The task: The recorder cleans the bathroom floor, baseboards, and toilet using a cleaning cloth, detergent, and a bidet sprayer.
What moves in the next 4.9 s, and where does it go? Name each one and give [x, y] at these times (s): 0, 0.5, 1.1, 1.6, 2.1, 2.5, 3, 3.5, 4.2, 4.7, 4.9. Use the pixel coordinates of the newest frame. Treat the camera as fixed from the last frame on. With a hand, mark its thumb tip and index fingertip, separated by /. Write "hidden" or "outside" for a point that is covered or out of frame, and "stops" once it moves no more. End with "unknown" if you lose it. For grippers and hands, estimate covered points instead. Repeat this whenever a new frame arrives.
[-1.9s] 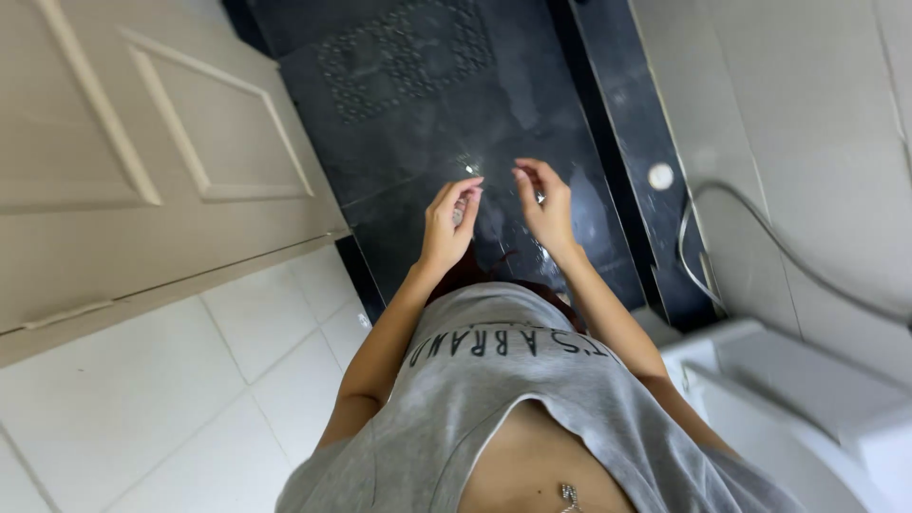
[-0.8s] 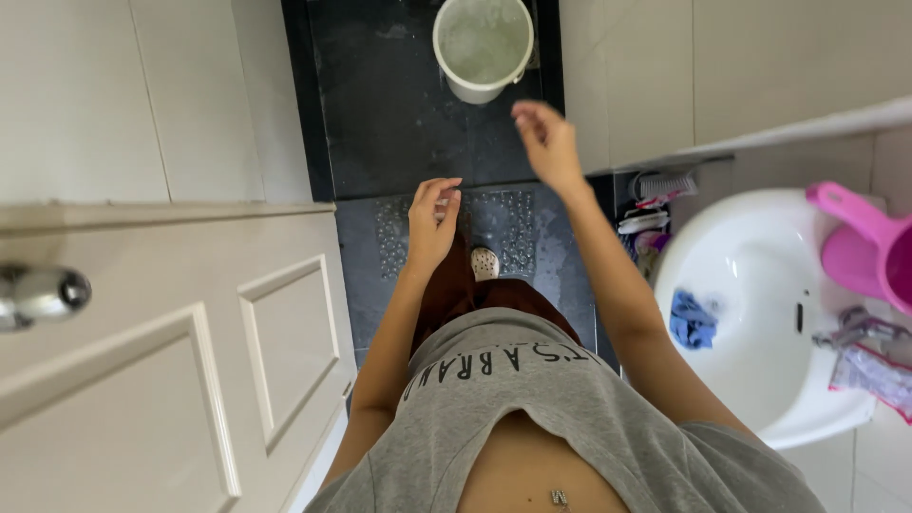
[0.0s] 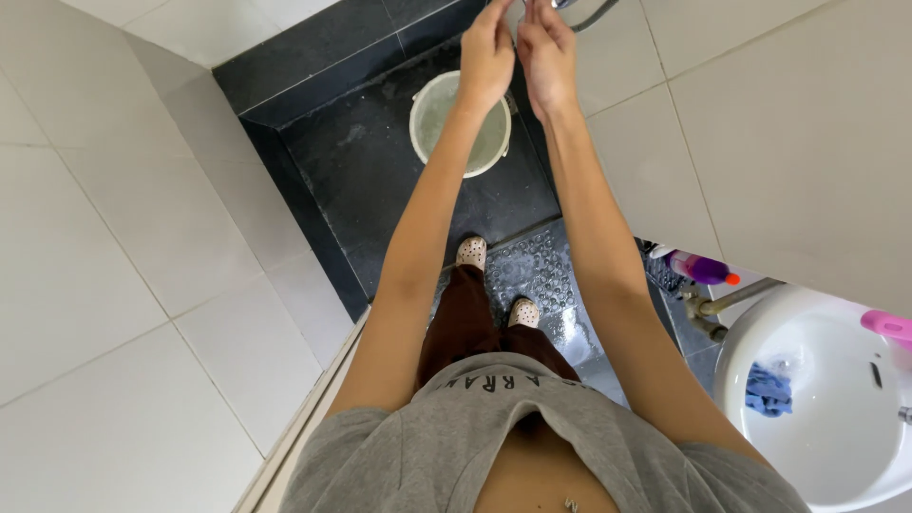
left hand: [501, 22]/outside [530, 94]/[540, 65] [631, 382]/[651, 371] outside outside outside outside outside outside outside outside
right hand: [524, 27]/outside [539, 89]/[541, 68] [632, 382]/[646, 360] outside outside outside outside outside outside outside outside

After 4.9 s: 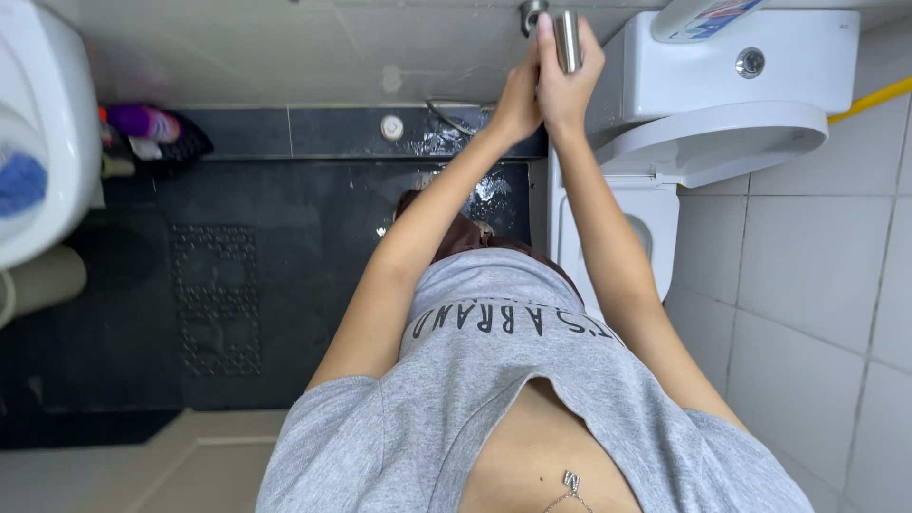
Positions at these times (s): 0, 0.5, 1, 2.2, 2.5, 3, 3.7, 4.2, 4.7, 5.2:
metal bidet sprayer with hose: [567, 43] [485, 219] [487, 273] [432, 280] [395, 301] [368, 317] [527, 272] [465, 295] [411, 346] [373, 384]
left hand: [550, 82]/[549, 41] [495, 240]/[484, 217] [502, 287]/[494, 267] [468, 284]/[448, 260] [442, 291]/[419, 271] [425, 303]/[407, 295] [540, 294]/[526, 274] [499, 300]/[490, 292] [472, 323]/[462, 319] [436, 336]/[432, 325]
right hand: [547, 19]/[550, 40] [473, 202]/[477, 221] [483, 251]/[483, 274] [445, 283]/[442, 261] [410, 303]/[403, 284] [386, 324]/[380, 301] [526, 277]/[524, 271] [472, 303]/[470, 282] [426, 352]/[420, 332] [391, 383]/[378, 367]

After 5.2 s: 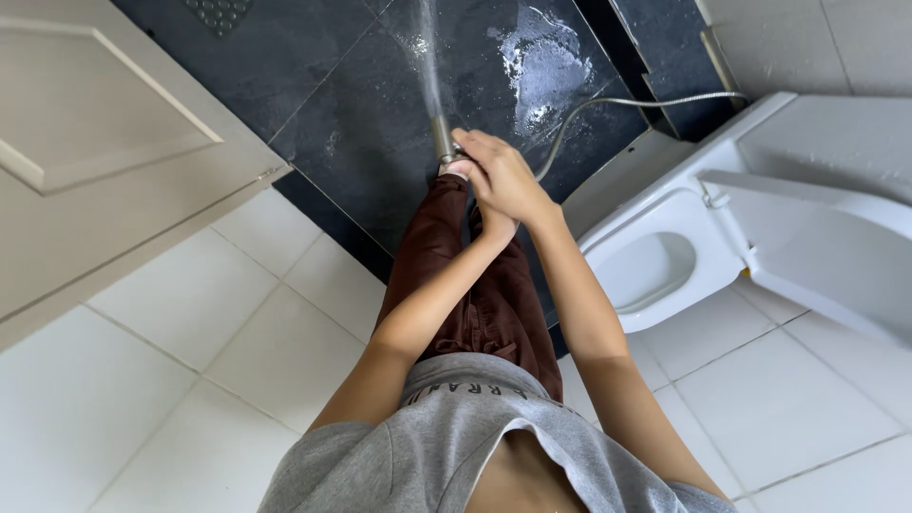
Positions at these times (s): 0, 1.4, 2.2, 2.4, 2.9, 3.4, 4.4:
metal bidet sprayer with hose: [443, 141] [475, 162] [439, 186] [406, 200] [345, 195] [351, 155] [364, 104]
left hand: [493, 168]/[496, 155] [513, 193]/[505, 183] [511, 196]/[509, 186] [483, 194]/[474, 182] [412, 161]/[412, 157] [397, 150]/[405, 145] [384, 82]/[406, 101]
right hand: [456, 161]/[455, 130] [472, 189]/[475, 164] [452, 205]/[448, 177] [418, 219]/[413, 192] [347, 209]/[334, 182] [339, 177]/[353, 167] [360, 121]/[388, 132]

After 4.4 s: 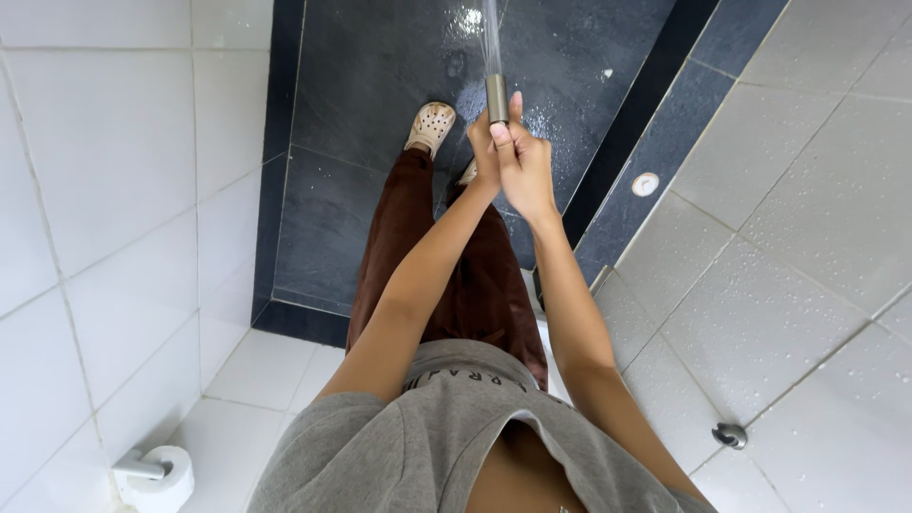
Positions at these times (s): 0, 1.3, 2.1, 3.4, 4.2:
metal bidet sprayer with hose: [497, 101] [498, 95] [421, 151] [382, 142] [391, 85]
left hand: [517, 102]/[508, 128] [516, 119]/[510, 118] [451, 160]/[452, 168] [421, 147]/[425, 146] [436, 95]/[441, 105]
right hand: [496, 123]/[494, 147] [495, 127]/[502, 130] [418, 188]/[407, 161] [368, 177]/[372, 150] [382, 119]/[386, 89]

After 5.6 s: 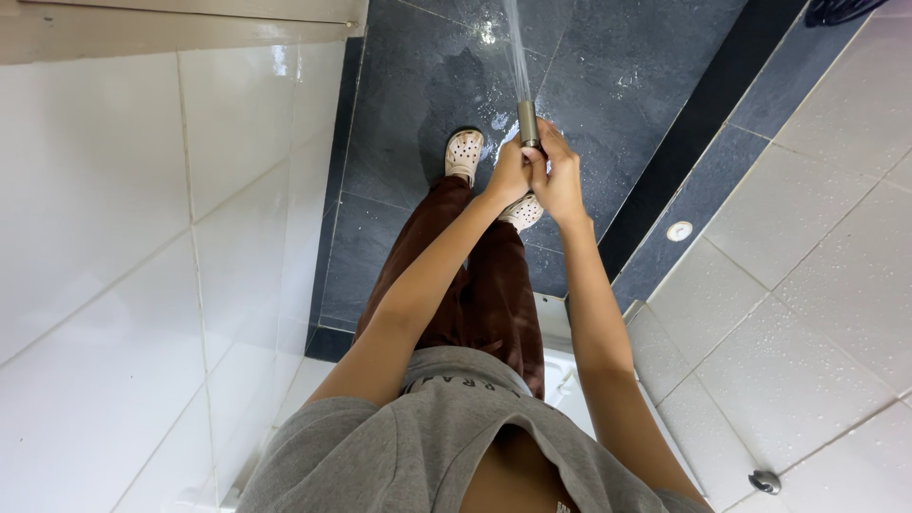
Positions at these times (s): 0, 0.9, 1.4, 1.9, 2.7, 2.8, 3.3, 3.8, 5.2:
metal bidet sprayer with hose: [529, 125] [595, 172] [653, 216] [613, 242] [530, 307] [523, 324] [478, 312] [508, 302] [689, 306]
left hand: [541, 151]/[541, 140] [584, 193]/[588, 175] [639, 231]/[650, 214] [609, 261]/[604, 257] [550, 304]/[545, 297] [544, 323]/[539, 316] [502, 319]/[492, 302] [526, 312]/[516, 297] [637, 314]/[658, 305]
right hand: [526, 147]/[534, 117] [585, 194]/[601, 174] [644, 234]/[662, 219] [620, 267]/[631, 249] [555, 331]/[540, 313] [544, 344]/[528, 329] [487, 342]/[475, 323] [516, 338]/[526, 326] [698, 328]/[676, 328]

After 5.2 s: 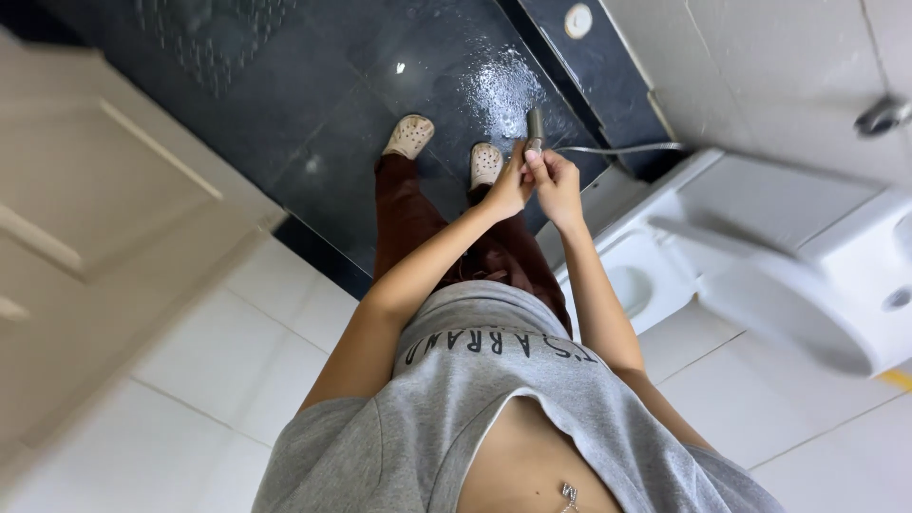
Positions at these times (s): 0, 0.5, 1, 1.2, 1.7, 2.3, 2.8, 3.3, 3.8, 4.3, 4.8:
metal bidet sprayer with hose: [534, 131] [557, 232] [525, 370] [515, 385] [522, 381] [562, 388] [608, 390] [631, 412] [588, 414] [612, 414] [549, 409]
left hand: [535, 174]/[534, 151] [530, 239]/[542, 231] [499, 348]/[520, 353] [498, 361]/[514, 371] [511, 361]/[522, 367] [556, 364]/[567, 374] [588, 368]/[604, 379] [616, 397]/[637, 406] [572, 398]/[584, 405] [594, 399]/[613, 404] [549, 392]/[554, 399]
right hand: [529, 152]/[524, 169] [544, 240]/[526, 237] [511, 361]/[510, 356] [506, 375]/[505, 370] [517, 368]/[516, 366] [570, 382]/[574, 385] [613, 389]/[621, 395] [638, 403]/[647, 410] [594, 415]/[597, 421] [621, 420]/[634, 434] [562, 398]/[562, 403]

